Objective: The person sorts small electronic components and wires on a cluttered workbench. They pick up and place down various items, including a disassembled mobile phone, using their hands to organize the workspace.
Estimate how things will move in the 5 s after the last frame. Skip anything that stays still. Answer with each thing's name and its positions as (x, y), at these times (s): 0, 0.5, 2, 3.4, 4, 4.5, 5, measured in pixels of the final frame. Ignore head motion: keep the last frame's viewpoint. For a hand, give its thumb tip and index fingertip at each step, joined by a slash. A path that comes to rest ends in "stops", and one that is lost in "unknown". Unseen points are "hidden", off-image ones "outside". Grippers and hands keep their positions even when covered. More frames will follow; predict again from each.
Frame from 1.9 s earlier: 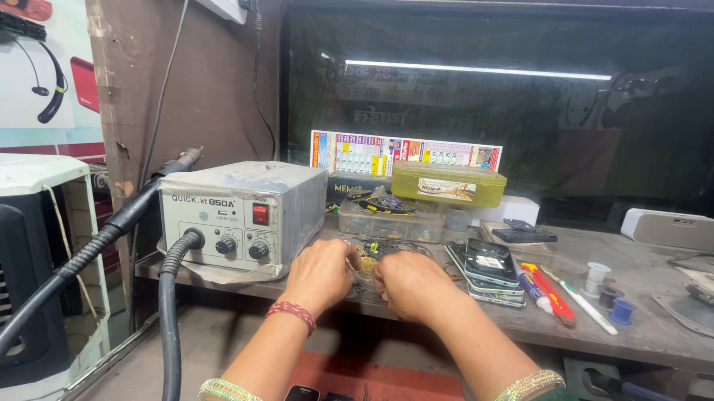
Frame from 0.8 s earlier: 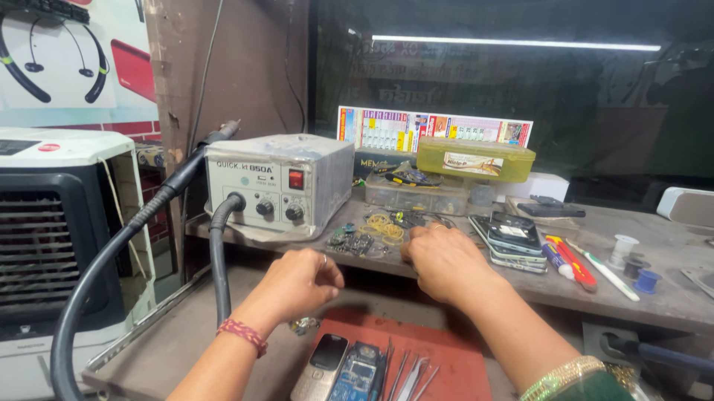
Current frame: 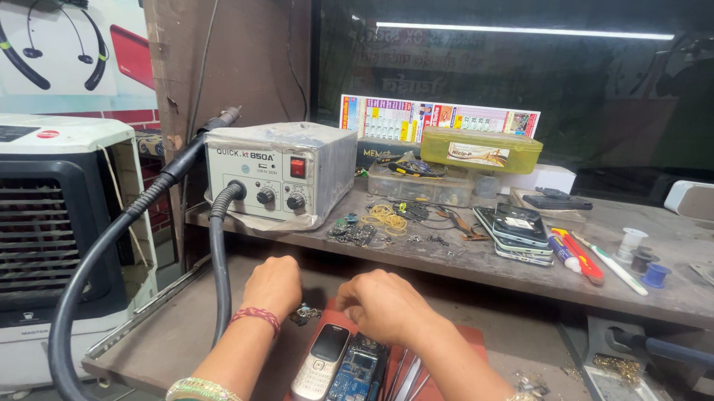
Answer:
small round silver component: hidden hidden (359, 264) (381, 249) hidden hidden hidden
left hand: (289, 285)/(292, 281) (285, 288)/(289, 286) (350, 256)/(357, 247) (374, 247)/(372, 256) (377, 239)/(372, 237) (347, 255)/(362, 241) (321, 258)/(336, 253)
right hand: (359, 315)/(344, 307) (348, 310)/(334, 303) (368, 270)/(363, 255) (392, 246)/(387, 251) (441, 241)/(441, 235) (406, 245)/(404, 240) (406, 238)/(398, 233)

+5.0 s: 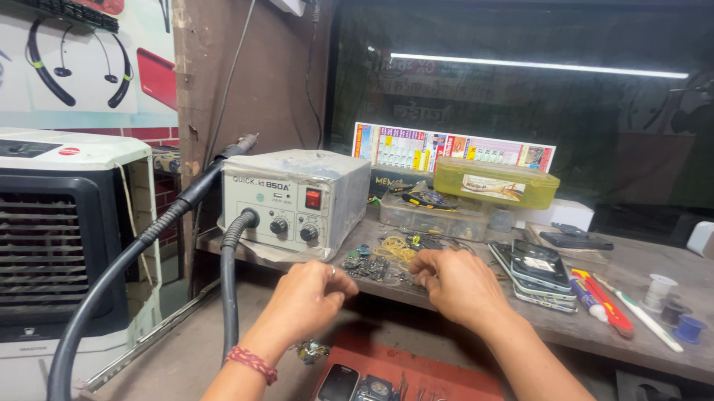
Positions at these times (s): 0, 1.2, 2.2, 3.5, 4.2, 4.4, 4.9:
small dark circuit piece: hidden hidden (350, 296) (393, 237) hidden hidden hidden
left hand: (336, 296)/(352, 290) (297, 340)/(314, 330) (336, 298)/(345, 277) (355, 233)/(371, 215) (348, 237)/(363, 222) (349, 243)/(364, 224) (365, 236)/(361, 231)
right hand: (426, 277)/(417, 271) (375, 342)/(363, 334) (357, 311)/(360, 292) (411, 243)/(406, 229) (384, 247)/(381, 234) (402, 236)/(398, 227) (398, 238)/(401, 236)

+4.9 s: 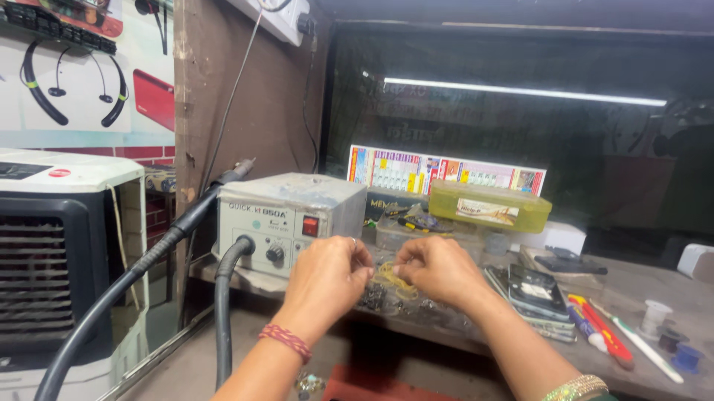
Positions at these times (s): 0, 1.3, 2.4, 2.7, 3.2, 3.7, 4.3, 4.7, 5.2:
small black and silver connector: hidden hidden hidden (343, 348) (338, 338) (324, 383) (347, 344) (402, 278) (380, 274)
left hand: (367, 271)/(364, 266) (295, 376)/(300, 368) (301, 364)/(306, 358) (322, 358)/(322, 348) (326, 341)/(332, 332) (312, 386)/(320, 374) (326, 347)/(334, 331) (330, 305)/(333, 293) (325, 298)/(323, 296)
right hand: (399, 272)/(402, 269) (357, 377)/(361, 374) (347, 370)/(351, 368) (359, 351)/(357, 334) (352, 339)/(353, 332) (336, 386)/(335, 377) (365, 339)/(362, 330) (407, 282)/(407, 269) (385, 272)/(381, 266)

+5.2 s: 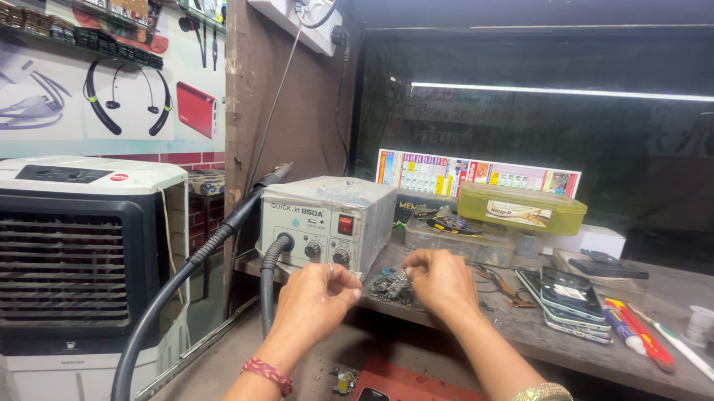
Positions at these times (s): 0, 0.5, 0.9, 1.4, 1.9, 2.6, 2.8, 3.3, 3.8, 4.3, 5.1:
tiny black component: hidden hidden hidden hidden hidden outside outside outside (629, 400) hidden hidden
left hand: (355, 292)/(353, 290) (342, 306)/(347, 298) (321, 375)/(336, 371) (317, 397)/(326, 395) (367, 359)/(361, 331) outside/(526, 382) outside (542, 377)/(539, 374) (509, 321)/(503, 313) (435, 323)/(457, 311) (442, 325)/(459, 319)
right hand: (411, 270)/(407, 265) (406, 270)/(400, 261) (365, 358)/(359, 348) (365, 389)/(358, 381) (385, 384)/(380, 359) outside outside outside outside/(634, 395) (515, 316)/(509, 300) (505, 299)/(499, 293)

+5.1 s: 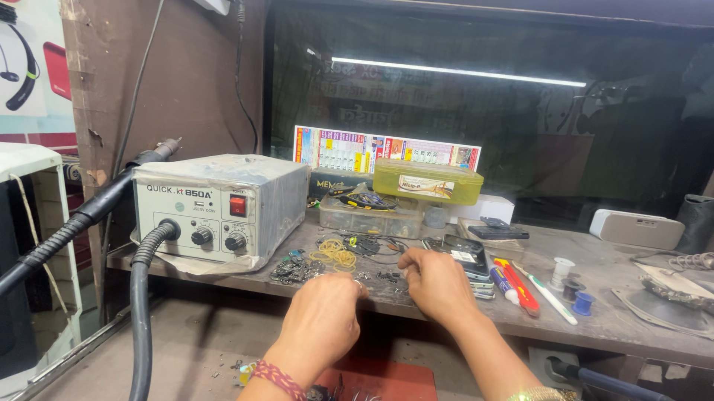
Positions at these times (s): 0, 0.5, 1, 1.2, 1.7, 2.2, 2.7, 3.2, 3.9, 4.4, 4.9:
left hand: (345, 306)/(362, 297) (378, 278)/(371, 261) (388, 266)/(393, 268) (384, 259)/(395, 258) (386, 264)/(401, 257) (382, 267)/(404, 256) (388, 269)/(405, 259) (391, 264)/(404, 255) (321, 305)/(333, 296) (260, 356)/(278, 349) (236, 384)/(253, 369)
right hand: (409, 271)/(405, 266) (414, 271)/(409, 263) (414, 271)/(409, 264) (419, 269)/(412, 260) (419, 270)/(413, 260) (425, 270)/(416, 258) (425, 271)/(418, 259) (425, 272)/(417, 260) (414, 281)/(414, 274) (330, 372)/(323, 365) (288, 383)/(278, 375)

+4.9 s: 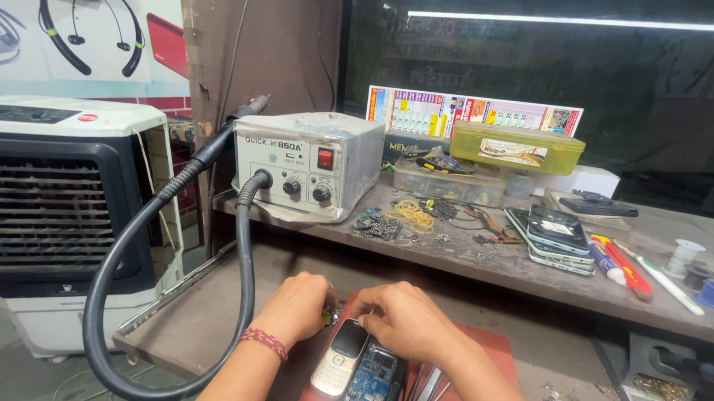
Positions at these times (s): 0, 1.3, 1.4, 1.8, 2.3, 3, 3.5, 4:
small silver metal shield plate: hidden (353, 274) (361, 268) (399, 248) (532, 201) (577, 227) hidden hidden
left hand: (317, 317)/(331, 307) (349, 279)/(358, 261) (358, 269)/(363, 256) (395, 259)/(404, 235) (464, 206)/(466, 197) (514, 220)/(511, 213) (497, 221)/(496, 214) (385, 275)/(392, 273)
right hand: (367, 322)/(357, 314) (360, 287)/(361, 278) (365, 281)/(365, 270) (404, 266)/(406, 243) (549, 210)/(544, 190) (596, 233)/(598, 225) (571, 213)/(572, 205) (434, 282)/(431, 275)

